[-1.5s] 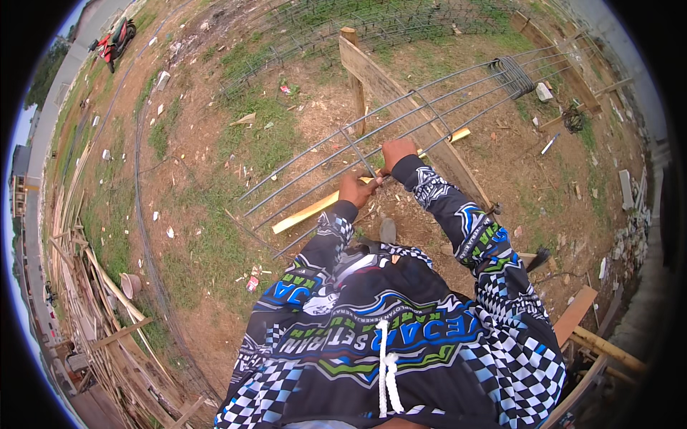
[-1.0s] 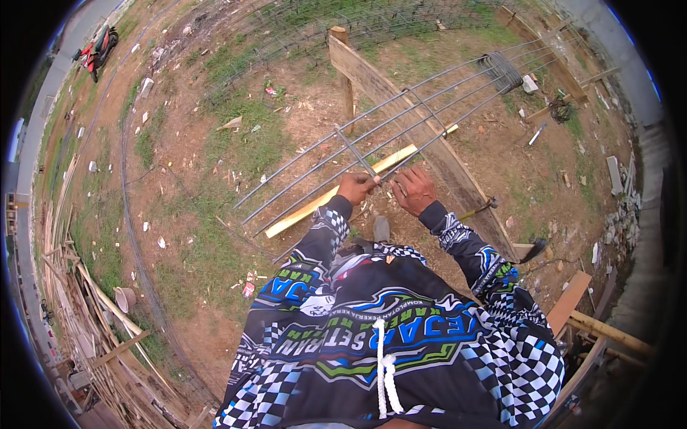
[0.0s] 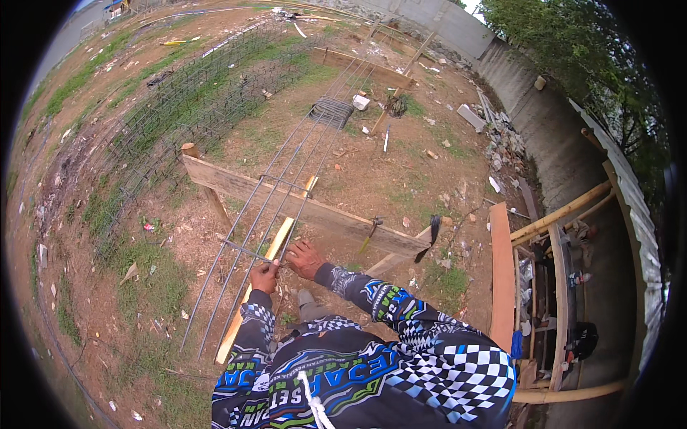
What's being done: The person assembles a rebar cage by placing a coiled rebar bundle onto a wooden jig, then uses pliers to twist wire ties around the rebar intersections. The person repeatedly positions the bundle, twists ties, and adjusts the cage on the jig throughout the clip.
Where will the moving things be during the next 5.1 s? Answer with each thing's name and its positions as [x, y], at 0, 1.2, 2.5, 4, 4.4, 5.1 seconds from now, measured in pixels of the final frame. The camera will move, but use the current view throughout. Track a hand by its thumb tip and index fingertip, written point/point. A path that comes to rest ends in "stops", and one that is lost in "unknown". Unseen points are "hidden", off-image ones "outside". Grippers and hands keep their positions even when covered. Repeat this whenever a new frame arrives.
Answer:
pliers with yellow-green handles: [371, 233] [371, 233] [435, 190] [324, 246] stops
right hand: [289, 262]/[282, 256] [295, 267]/[300, 269] [438, 171]/[435, 162] [327, 250]/[300, 247] [318, 258]/[325, 251] [308, 259]/[327, 254]

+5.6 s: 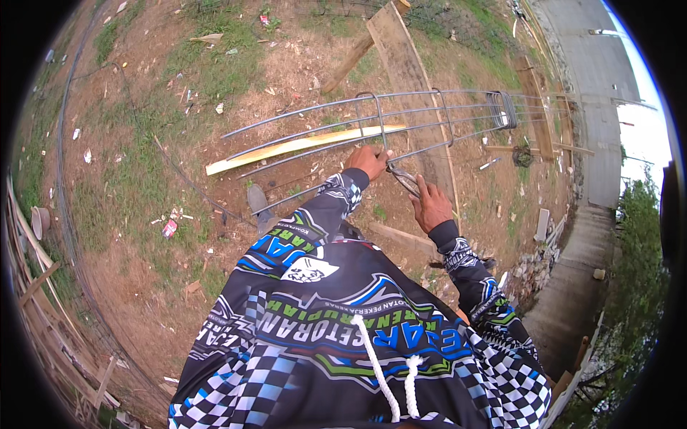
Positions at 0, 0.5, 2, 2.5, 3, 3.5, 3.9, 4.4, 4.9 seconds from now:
pliers with yellow-green handles: [412, 187] [422, 182] [407, 186] [408, 189] [406, 203] [405, 186] [402, 189] [399, 210] [432, 211]
thin tie wire: hidden hidden hidden hidden hidden hidden hidden [385, 162] [429, 146]
left hand: [390, 154]/[379, 162] [391, 154]/[382, 159] [389, 155]/[377, 163] [387, 154]/[377, 162] [386, 154]/[375, 162] [385, 153]/[374, 161] [384, 153]/[375, 158] [388, 157]/[382, 153] [432, 143]/[432, 141]
right hand: [412, 196]/[421, 185] [418, 195]/[429, 193] [411, 202]/[416, 197] [411, 204]/[425, 189] [404, 199]/[400, 211] [410, 203]/[420, 190] [401, 210]/[411, 195] [399, 218]/[387, 217] [423, 231]/[425, 204]

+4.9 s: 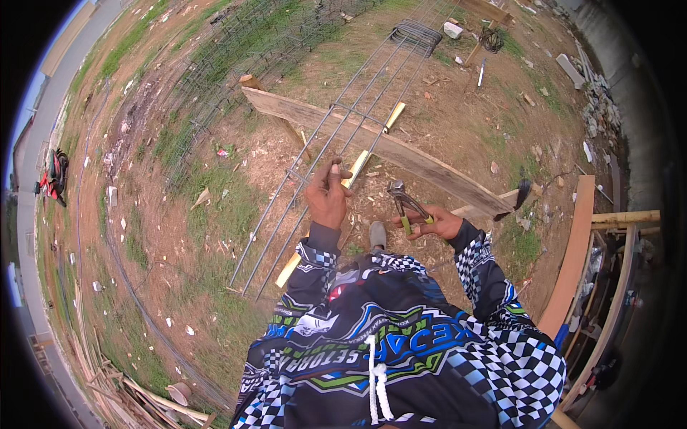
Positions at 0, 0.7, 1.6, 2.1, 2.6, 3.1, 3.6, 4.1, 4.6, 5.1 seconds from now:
pliers with yellow-green handles: [407, 207] [460, 175] [453, 180] stops
thin tie wire: [341, 172] [354, 168] [317, 186] [322, 213] [295, 223] [304, 235] [295, 205] [291, 212] [290, 221] [285, 201]
left hand: [338, 169]/[343, 164] [347, 165]/[354, 161] [306, 187]/[301, 175] [293, 233]/[297, 218] [266, 215]/[278, 206] [288, 225]/[296, 229] [280, 202]/[276, 210] [285, 211]/[284, 211] [282, 218]/[275, 199] [273, 195]/[277, 204]
right hand: [416, 228]/[402, 204] [444, 163]/[451, 156] [337, 196]/[331, 198] [345, 200]/[347, 207] [304, 228]/[308, 238] [319, 242]/[323, 240] [305, 206]/[306, 213] [297, 220]/[299, 226] [296, 233]/[301, 235] [297, 201]/[298, 199]

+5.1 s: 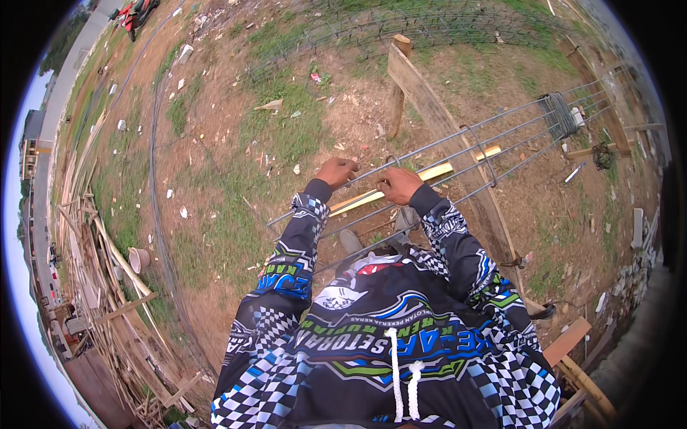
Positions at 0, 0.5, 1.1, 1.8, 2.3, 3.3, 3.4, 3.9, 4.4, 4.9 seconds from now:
thin tie wire: [367, 177] [391, 166] [394, 167] [387, 170] [383, 154] [380, 159] [378, 158] [381, 161] [386, 157] [386, 167]
left hand: [359, 163]/[355, 171] [390, 157]/[387, 159] [390, 157]/[386, 157] [385, 157]/[379, 159] [381, 161]/[376, 160] [381, 165]/[373, 161] [381, 165]/[371, 159] [381, 166]/[373, 163] [380, 158]/[378, 163] [383, 158]/[378, 165]
right hand: [380, 187]/[381, 185] [400, 188]/[401, 181] [399, 187]/[402, 175] [393, 189]/[393, 180] [389, 148]/[393, 147] [383, 162]/[377, 158] [381, 164]/[374, 159] [387, 163]/[389, 156] [398, 159]/[400, 152] [403, 186]/[405, 182]

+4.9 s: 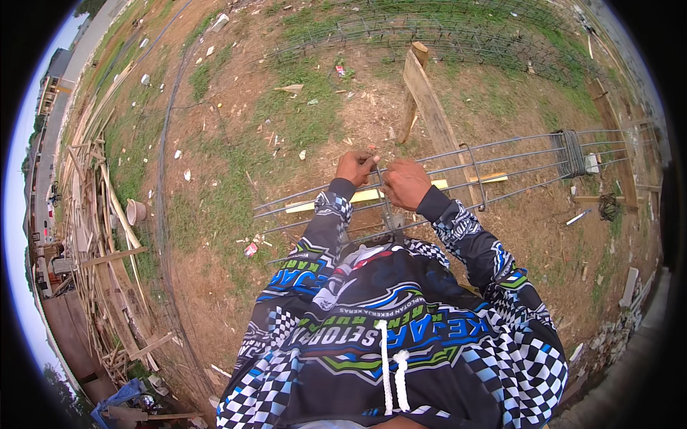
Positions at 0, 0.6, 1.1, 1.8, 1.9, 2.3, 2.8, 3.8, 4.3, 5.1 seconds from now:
thin tie wire: [379, 167] [384, 157] [382, 157] [383, 162] [379, 162] [389, 172] [392, 171] [391, 165] [390, 163] [393, 171]
left hand: [378, 158]/[374, 164] [377, 163]/[374, 163] [371, 173]/[376, 164] [370, 175]/[377, 167] [372, 174]/[377, 166] [378, 174]/[382, 166] [385, 174]/[390, 165] stops
right hand: [389, 189]/[393, 185] [389, 153]/[402, 150] [387, 153]/[397, 148] [381, 164]/[387, 162] [384, 157]/[392, 158] [394, 180]/[397, 172] [395, 182]/[396, 170] [399, 175]/[403, 170] [407, 172]/[399, 156] [400, 172]/[411, 174]

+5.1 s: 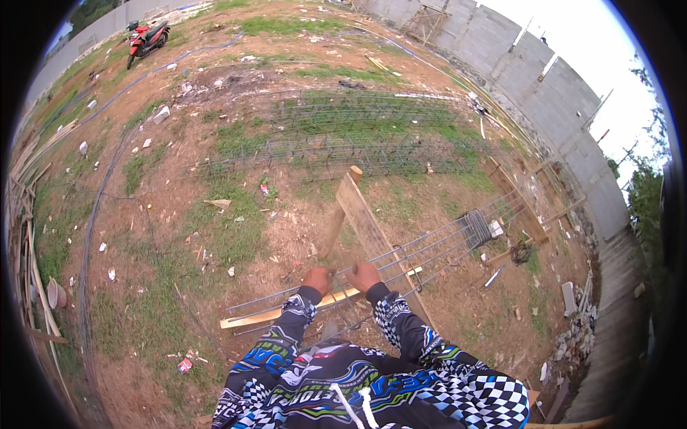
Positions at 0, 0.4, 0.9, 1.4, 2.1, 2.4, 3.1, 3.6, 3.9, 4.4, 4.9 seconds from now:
pliers with yellow-green handles: hidden hidden hidden hidden hidden hidden hidden hidden [448, 342] [454, 337] [482, 270]
thin tie wire: [339, 273] [342, 266] [336, 271] [339, 270] [327, 259] [328, 250] [332, 265] [327, 268] stops
left hand: [331, 279]/[334, 271] [332, 274]/[335, 267] [329, 273]/[333, 267] [332, 273]/[336, 266] [329, 271]/[329, 263] [329, 272]/[334, 265] [331, 275]/[332, 266] [326, 274]/[324, 265] stops
right hand: [346, 273]/[354, 273] [348, 268]/[352, 264] [351, 278]/[337, 271] [354, 278]/[351, 275] [336, 266]/[329, 262] [327, 250]/[328, 244] [338, 271]/[340, 262] [327, 262]/[339, 259] [403, 283]/[410, 283] [457, 343]/[459, 340] [479, 280]/[475, 257]

